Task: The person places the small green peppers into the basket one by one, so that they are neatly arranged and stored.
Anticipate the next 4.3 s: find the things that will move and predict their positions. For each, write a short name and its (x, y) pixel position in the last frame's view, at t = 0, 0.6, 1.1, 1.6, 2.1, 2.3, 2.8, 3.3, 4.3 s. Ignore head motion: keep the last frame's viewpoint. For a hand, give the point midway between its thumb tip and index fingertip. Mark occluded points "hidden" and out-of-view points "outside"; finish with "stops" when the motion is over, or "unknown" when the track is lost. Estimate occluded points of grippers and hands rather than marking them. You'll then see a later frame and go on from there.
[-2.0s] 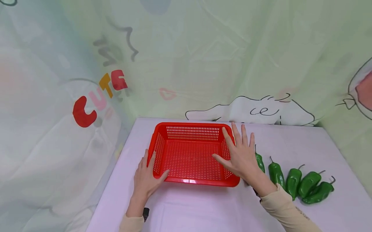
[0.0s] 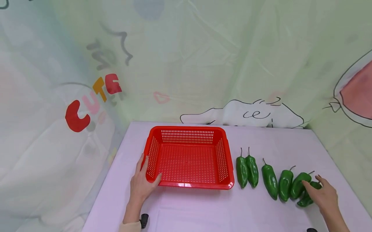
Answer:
small green pepper: (309, 195) (309, 194) (311, 189) (290, 170) (267, 157) (256, 154) (234, 147) (210, 142) (166, 151)
right hand: (320, 178) (318, 186) (321, 180) (300, 159) (275, 147) (264, 143) (244, 135) (220, 131) (174, 143)

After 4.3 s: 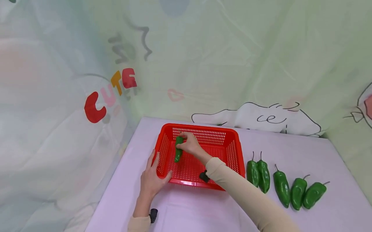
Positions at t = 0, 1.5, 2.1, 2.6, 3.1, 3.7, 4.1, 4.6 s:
small green pepper: (178, 149) (169, 158) stops
right hand: (186, 141) (178, 146) (190, 141) (203, 139) (223, 142) (242, 145) (258, 147) (281, 153)

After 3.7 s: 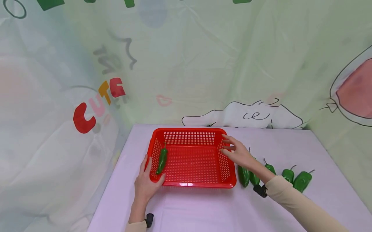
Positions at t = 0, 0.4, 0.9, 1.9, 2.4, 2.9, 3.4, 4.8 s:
small green pepper: (302, 182) (302, 182) (302, 182) (302, 182) (302, 182) (302, 182) (300, 182) (297, 175)
right hand: (230, 142) (245, 142) (267, 147) (306, 160) (315, 168) (315, 171) (311, 173) (309, 167)

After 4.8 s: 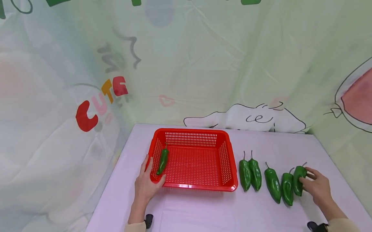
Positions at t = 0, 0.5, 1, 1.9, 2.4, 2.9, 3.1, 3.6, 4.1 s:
small green pepper: (299, 180) (285, 166) (267, 157) (230, 148) (206, 146) (187, 152) (181, 152) (177, 154) hidden
right hand: (312, 172) (299, 157) (281, 148) (242, 138) (218, 137) (198, 143) (192, 143) (187, 146) unknown

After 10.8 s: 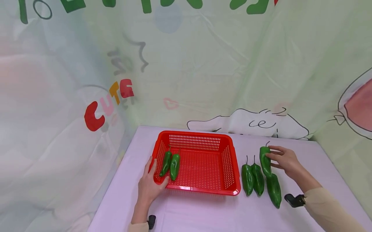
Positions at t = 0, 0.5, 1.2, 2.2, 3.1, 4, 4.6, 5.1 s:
small green pepper: (266, 161) (233, 153) (199, 154) (182, 163) (184, 167) (187, 169) stops
right hand: (275, 150) (242, 142) (207, 144) (191, 154) (192, 156) (200, 149) (223, 141) (246, 144)

